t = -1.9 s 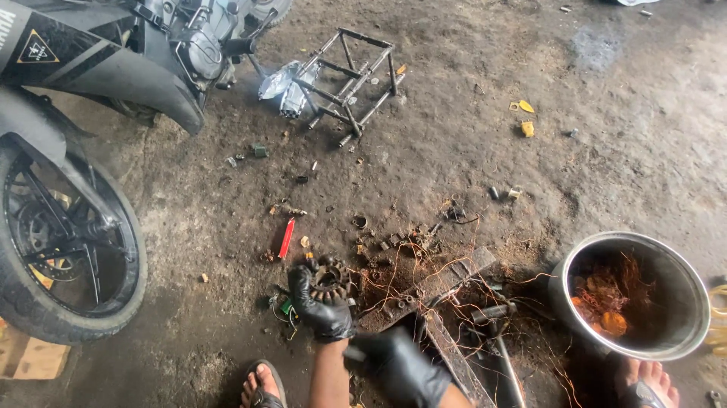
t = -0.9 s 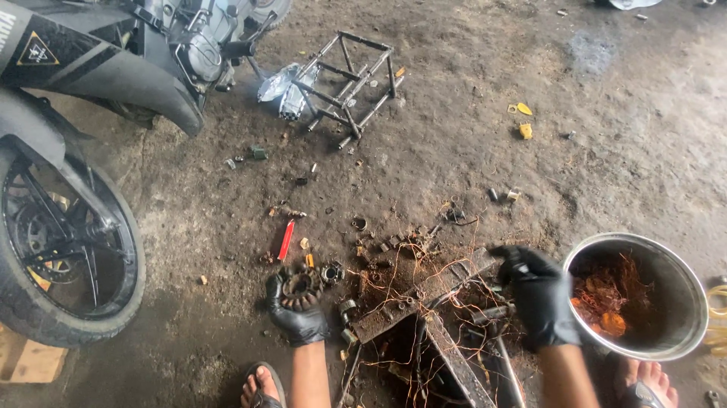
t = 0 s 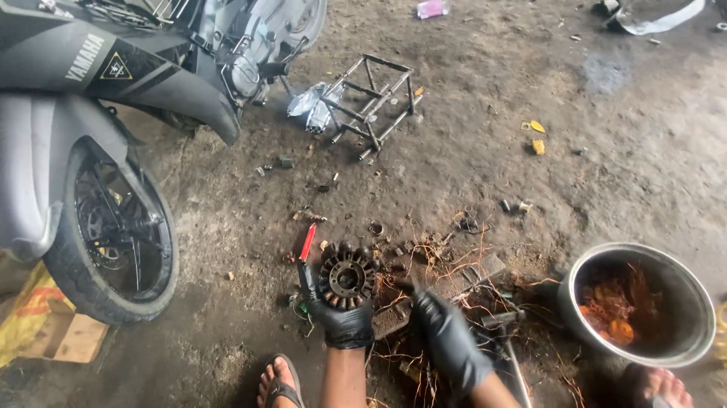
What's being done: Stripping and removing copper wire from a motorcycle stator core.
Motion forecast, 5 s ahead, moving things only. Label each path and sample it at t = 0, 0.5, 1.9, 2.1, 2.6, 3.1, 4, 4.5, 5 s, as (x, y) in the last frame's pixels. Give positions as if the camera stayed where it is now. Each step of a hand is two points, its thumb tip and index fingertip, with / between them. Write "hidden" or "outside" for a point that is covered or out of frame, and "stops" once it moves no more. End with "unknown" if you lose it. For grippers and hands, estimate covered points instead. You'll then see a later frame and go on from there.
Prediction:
round motorcycle stator core with copper windings: (346, 279) (353, 276) (356, 289) (367, 289) (376, 286) (371, 285) (388, 277) (380, 276) (372, 270)
small metal knife: (411, 283) (381, 322) (382, 309) (391, 301) (397, 299) (393, 296) (414, 302) (408, 307) (402, 295)
left hand: (306, 268)/(327, 250) (312, 266)/(330, 250) (373, 328)/(385, 328) (365, 286)/(382, 284) (355, 275)/(368, 265) (341, 280)/(353, 266) (368, 253)/(383, 257) (348, 263)/(363, 251) (350, 261)/(359, 266)
right hand: (416, 305)/(404, 283) (423, 360)/(406, 358) (379, 329)/(368, 328) (384, 328)/(374, 320) (394, 325)/(387, 325) (390, 325)/(381, 316) (412, 310)/(413, 287) (429, 295)/(413, 288) (391, 308)/(395, 283)

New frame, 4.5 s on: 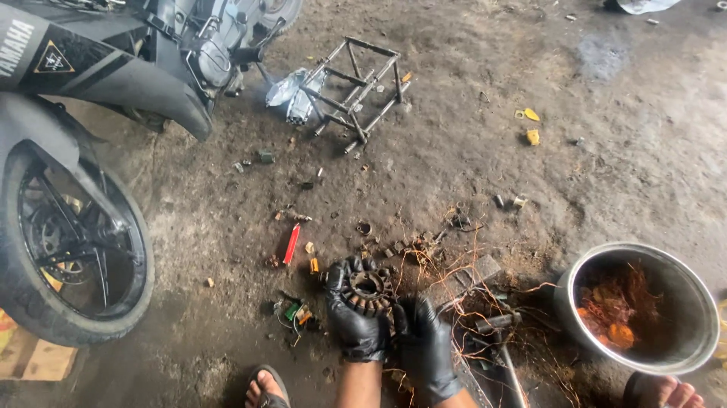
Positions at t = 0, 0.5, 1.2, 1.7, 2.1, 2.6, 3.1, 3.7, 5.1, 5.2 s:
round motorcycle stator core with copper windings: (367, 288) (359, 279) (370, 284) (332, 286) (349, 289) (356, 290) (353, 283) (373, 263) (442, 278) (440, 280)
small metal knife: (399, 316) (391, 309) (438, 277) (408, 305) (380, 329) (414, 299) (437, 287) (398, 303) (478, 294) (473, 299)
left hand: (332, 275)/(347, 261) (335, 270)/(344, 276) (346, 265)/(352, 274) (306, 275)/(320, 290) (322, 279)/(333, 265) (333, 271)/(341, 280) (333, 266)/(345, 256) (342, 246)/(359, 230) (423, 251)/(435, 247) (422, 251)/(436, 247)
right hand: (421, 303)/(403, 295) (380, 323)/(383, 297) (416, 293)/(407, 291) (426, 307)/(406, 309) (376, 328)/(365, 318) (391, 321)/(390, 325) (416, 312)/(414, 319) (393, 306)/(388, 289) (488, 313)/(467, 290) (486, 320)/(466, 284)

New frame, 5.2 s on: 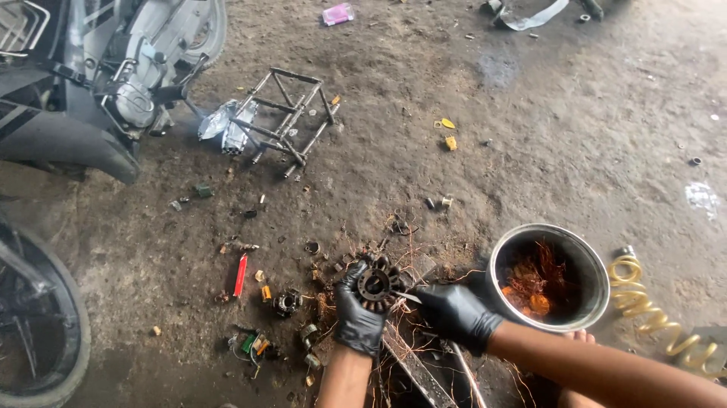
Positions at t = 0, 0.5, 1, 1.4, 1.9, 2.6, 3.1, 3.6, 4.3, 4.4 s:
round motorcycle stator core with copper windings: (376, 286) (364, 283) (358, 279) (368, 278) (356, 280) (364, 283) (354, 282) (339, 280) (349, 285) (355, 285)
small metal knife: (408, 297) (399, 322) (417, 339) (409, 288) (390, 346) (405, 297) (391, 349) (397, 383) (394, 307) (390, 300)
left hand: (356, 261)/(369, 256) (351, 278)/(364, 277) (341, 267)/(351, 258) (348, 264)/(357, 250) (339, 268)/(344, 259) (342, 268)/(351, 254) (329, 272)/(336, 258) (316, 268)/(320, 256) (328, 269)/(342, 254) (327, 272)/(337, 258)
right hand: (421, 314)/(400, 284) (415, 311)/(427, 345) (429, 333)/(430, 344) (411, 293)/(394, 301) (404, 345)/(391, 334) (396, 322)/(382, 305) (405, 341)/(392, 340) (430, 333)/(414, 345) (386, 316)/(378, 299) (386, 311)/(376, 308)

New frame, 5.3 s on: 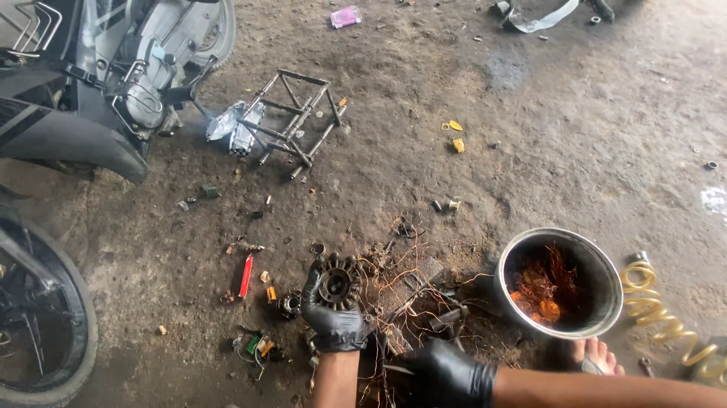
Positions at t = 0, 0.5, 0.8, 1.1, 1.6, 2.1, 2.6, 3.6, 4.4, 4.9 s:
round motorcycle stator core with copper windings: (336, 284) (336, 284) (359, 287) (352, 283) (335, 282) (354, 284) (355, 283) (353, 289) (358, 287) (348, 290)
small metal knife: (399, 369) (410, 316) (398, 296) (407, 316) (402, 297) (396, 277) (383, 331) (413, 302) (416, 298) (417, 295)
left hand: (316, 272)/(324, 258) (315, 270)/(322, 254) (334, 276)/(344, 260) (328, 273)/(335, 257) (313, 269)/(321, 251) (327, 274)/(336, 257) (337, 277)/(346, 261) (329, 278)/(336, 263) (336, 279)/(344, 261) (325, 277)/(335, 265)
right hand: (421, 355)/(408, 350) (421, 324)/(418, 312) (390, 319)/(376, 312) (417, 309)/(402, 325) (421, 328)/(409, 343) (385, 312)/(374, 305) (399, 336)/(395, 333) (418, 320)/(410, 306) (417, 292)/(399, 300) (428, 284)/(411, 277)

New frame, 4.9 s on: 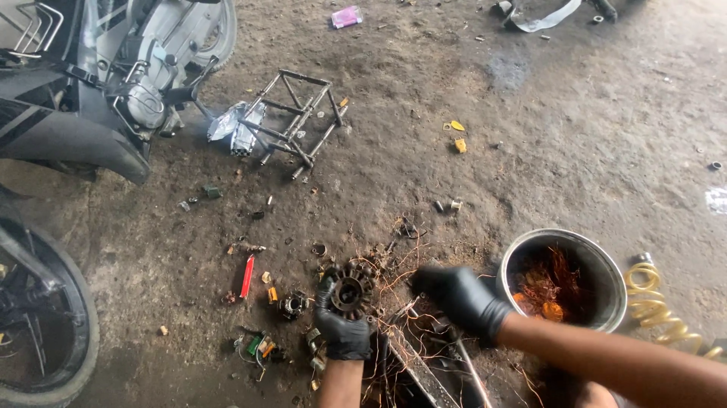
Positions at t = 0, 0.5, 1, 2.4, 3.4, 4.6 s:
round motorcycle stator core with copper windings: (349, 292) (360, 291) (354, 291) (365, 295) (352, 289) (331, 291)
small metal knife: (418, 297) (405, 310) (414, 289) (411, 293) (388, 379) (437, 306)
left hand: (326, 279)/(336, 267) (335, 279)/(344, 263) (332, 279)/(338, 262) (344, 283)/(354, 264) (329, 277)/(338, 263) (307, 278)/(318, 263)
right hand: (429, 286)/(411, 279) (393, 319)/(382, 298) (416, 315)/(411, 304) (404, 304)/(395, 307) (405, 378)/(406, 377) (440, 311)/(432, 312)

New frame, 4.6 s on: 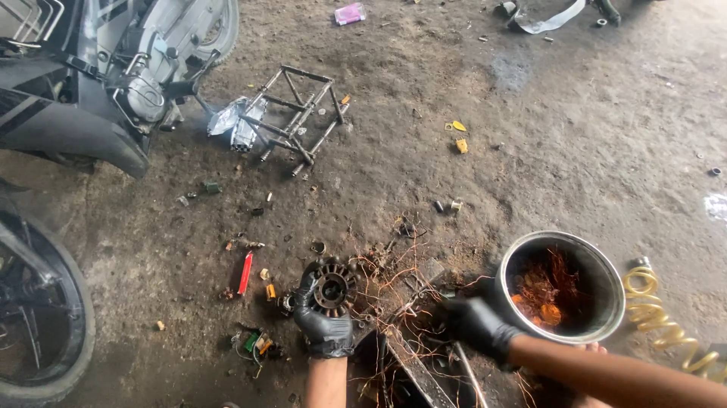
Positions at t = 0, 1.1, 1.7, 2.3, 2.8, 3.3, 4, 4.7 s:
round motorcycle stator core with copper windings: (332, 289) (354, 291) (358, 294) (341, 291) (338, 289) (325, 290) (328, 282) (347, 290)
small metal knife: (437, 306) (383, 319) (389, 321) (399, 325) (425, 290) (444, 264) (444, 213) (395, 322)
left hand: (308, 276)/(319, 261) (327, 278)/(339, 261) (332, 285)/(339, 273) (324, 284)/(330, 270) (318, 282)/(321, 266) (304, 283)/(311, 263) (294, 272)/(313, 244) (312, 280)/(326, 259)
right hand: (440, 312)/(431, 312) (385, 323)/(380, 317) (386, 319)/(380, 312) (398, 336)/(385, 327) (433, 341)/(429, 351) (445, 261)/(447, 269) (431, 276)/(432, 261) (409, 344)/(389, 346)

